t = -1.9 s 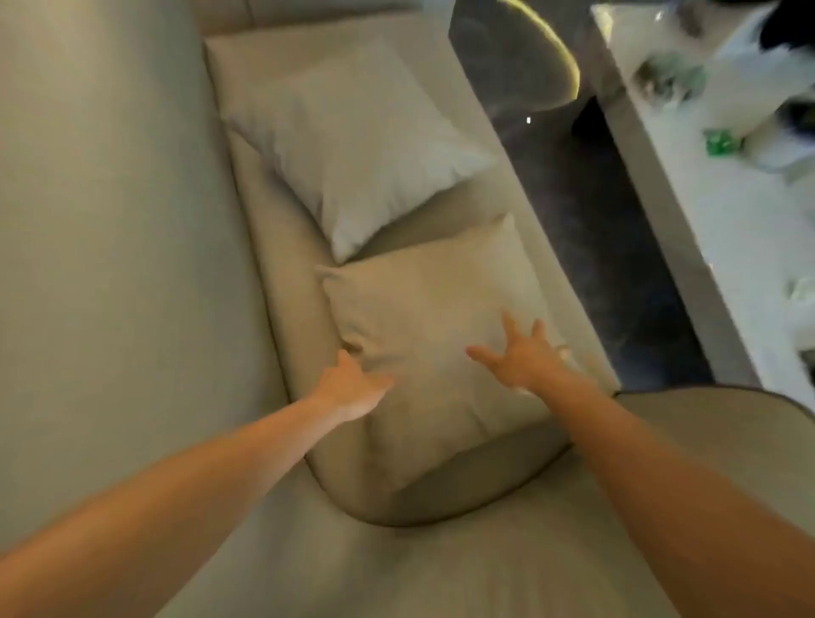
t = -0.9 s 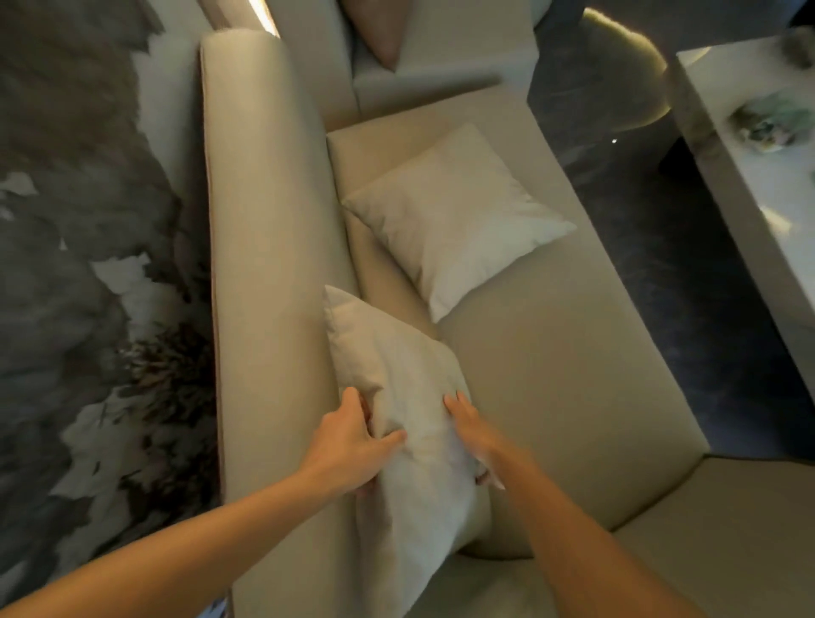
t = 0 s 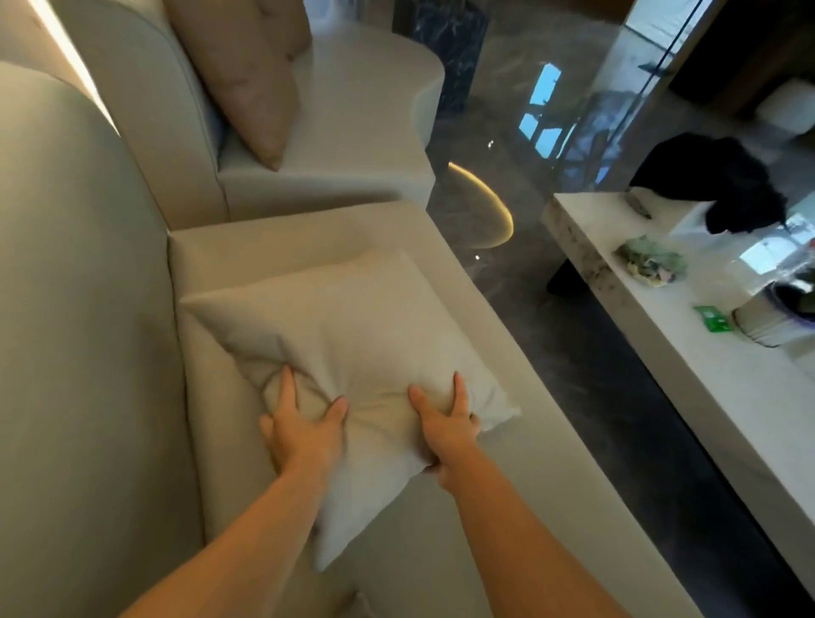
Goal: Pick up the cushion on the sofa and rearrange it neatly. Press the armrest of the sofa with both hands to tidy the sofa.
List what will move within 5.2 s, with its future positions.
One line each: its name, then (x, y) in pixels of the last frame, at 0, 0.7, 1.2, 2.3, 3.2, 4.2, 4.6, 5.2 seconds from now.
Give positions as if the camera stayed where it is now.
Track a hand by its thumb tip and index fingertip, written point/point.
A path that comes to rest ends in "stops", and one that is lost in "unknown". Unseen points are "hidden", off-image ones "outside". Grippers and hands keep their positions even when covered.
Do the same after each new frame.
beige square cushion: (357, 376) (128, 316) (80, 389) stops
left hand: (348, 397)/(288, 362) (160, 366)/(130, 277) outside unknown
right hand: (408, 381)/(457, 370) (238, 400)/(217, 449) outside unknown

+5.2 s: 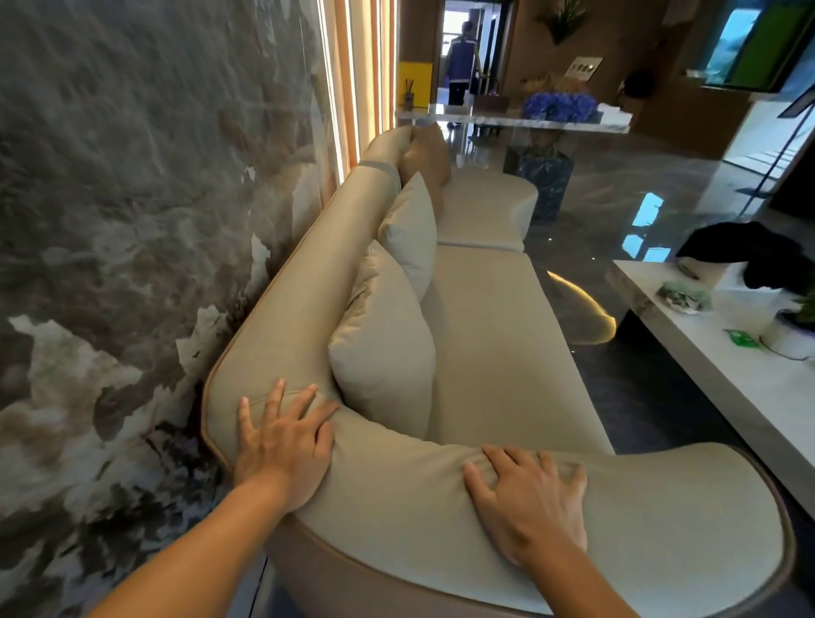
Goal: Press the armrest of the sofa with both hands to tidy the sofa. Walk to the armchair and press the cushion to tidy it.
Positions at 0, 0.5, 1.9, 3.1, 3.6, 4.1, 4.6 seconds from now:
left hand: (330, 414)/(337, 394) (333, 396)/(339, 380) unknown
right hand: (472, 460)/(483, 440) (470, 434)/(478, 431) unknown

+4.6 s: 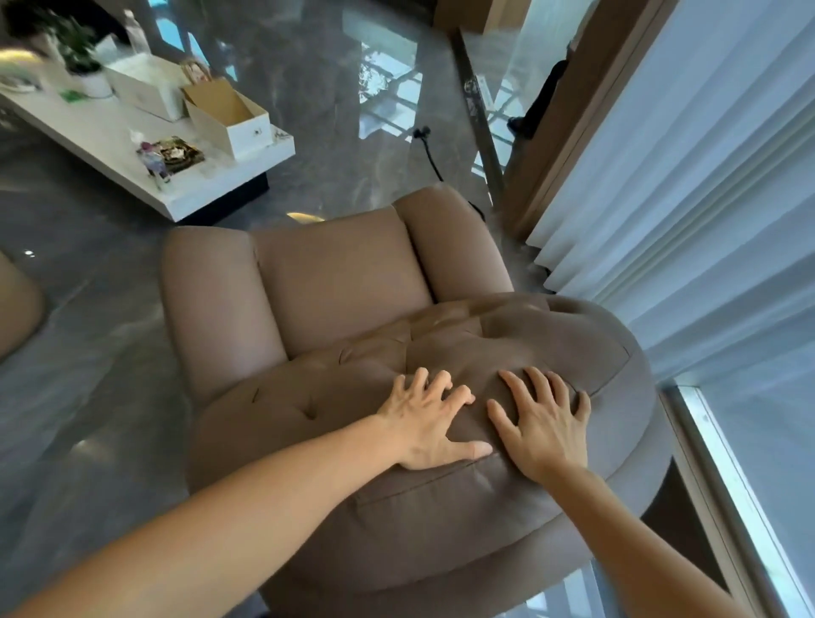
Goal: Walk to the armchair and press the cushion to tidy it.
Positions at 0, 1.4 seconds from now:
brown tufted leather armchair: (388, 357) (101, 265)
left hand: (489, 450)/(466, 396) (47, 296)/(107, 293)
right hand: (492, 399)/(502, 375) (55, 298)/(144, 308)

